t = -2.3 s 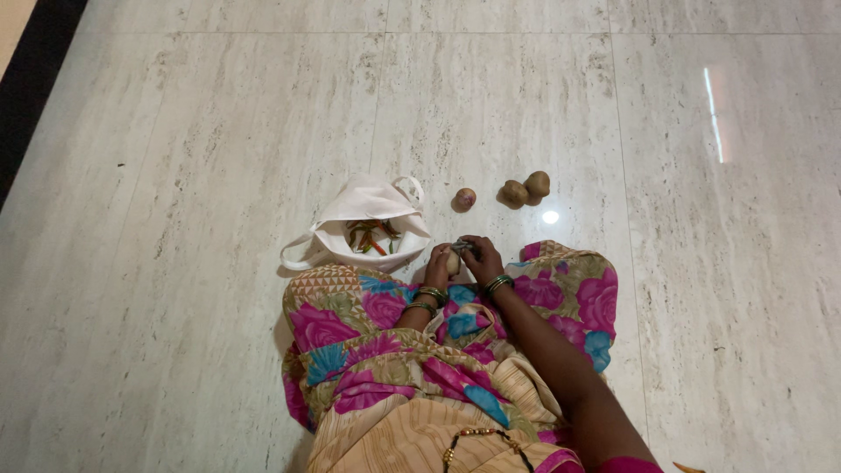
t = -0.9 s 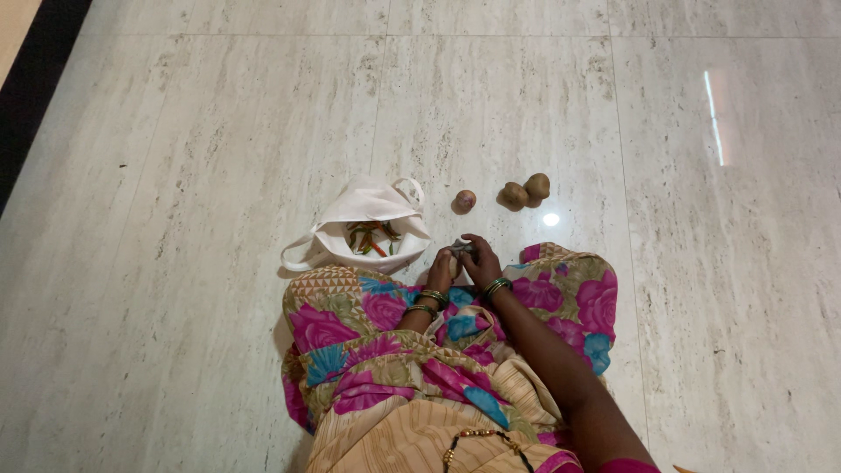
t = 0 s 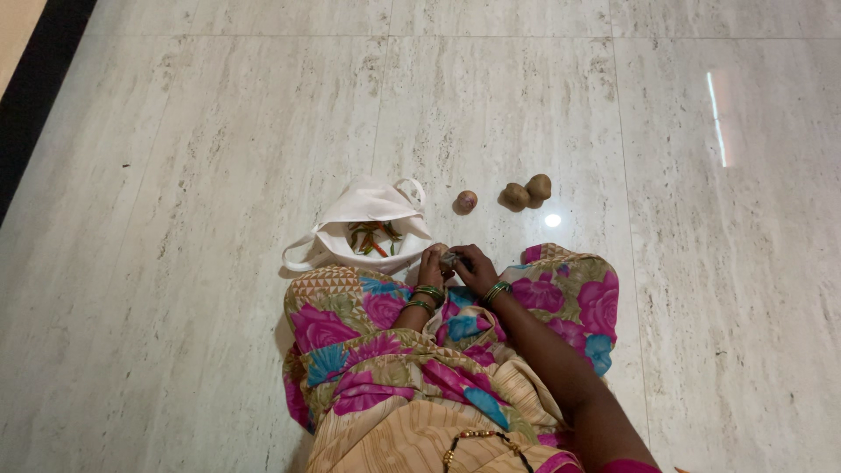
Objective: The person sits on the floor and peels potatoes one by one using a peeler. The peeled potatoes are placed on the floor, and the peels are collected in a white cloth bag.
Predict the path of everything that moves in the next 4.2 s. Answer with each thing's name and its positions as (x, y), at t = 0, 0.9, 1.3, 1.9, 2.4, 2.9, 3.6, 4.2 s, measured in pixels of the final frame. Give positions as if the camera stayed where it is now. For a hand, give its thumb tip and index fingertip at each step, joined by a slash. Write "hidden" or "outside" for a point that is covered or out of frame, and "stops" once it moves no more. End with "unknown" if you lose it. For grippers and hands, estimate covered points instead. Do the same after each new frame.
left hand: (438, 241)/(444, 240) (454, 247)/(457, 246) (465, 256)/(453, 241) (448, 248)/(448, 242) (444, 244)/(453, 245) (448, 245)/(454, 243) (438, 245)/(448, 245) (431, 235)/(451, 249)

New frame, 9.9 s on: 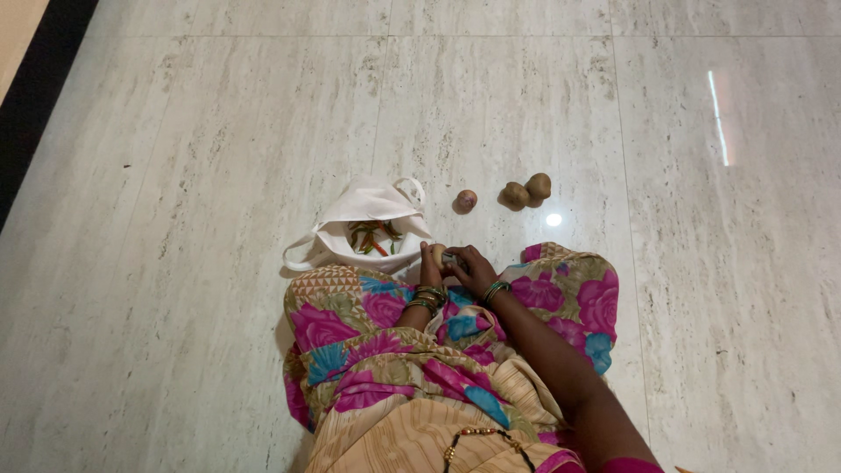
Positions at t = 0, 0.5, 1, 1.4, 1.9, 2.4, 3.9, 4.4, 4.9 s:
left hand: (421, 238)/(444, 242) (418, 238)/(440, 240) (426, 240)/(446, 241) (438, 241)/(457, 243) (428, 240)/(449, 242) (424, 237)/(446, 240) (422, 238)/(441, 243) (426, 238)/(440, 239) (434, 239)/(440, 239)

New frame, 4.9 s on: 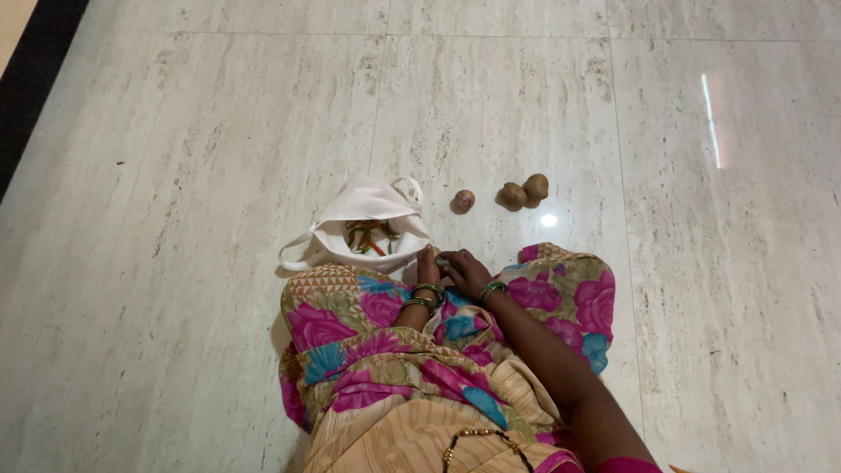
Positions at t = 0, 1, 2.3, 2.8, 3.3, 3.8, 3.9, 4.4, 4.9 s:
partly peeled potato: (434, 255) (438, 260) (432, 254) (432, 255) (437, 256) (448, 260) (435, 253) (447, 259) (452, 260)
small metal peeler: (442, 263) (446, 257) (441, 262) (439, 265) (446, 257) (456, 250) (444, 261) (454, 252) (458, 251)
left hand: (430, 238)/(436, 239) (429, 237)/(443, 240) (419, 238)/(439, 242) (416, 238)/(435, 241) (424, 236)/(446, 242) stops

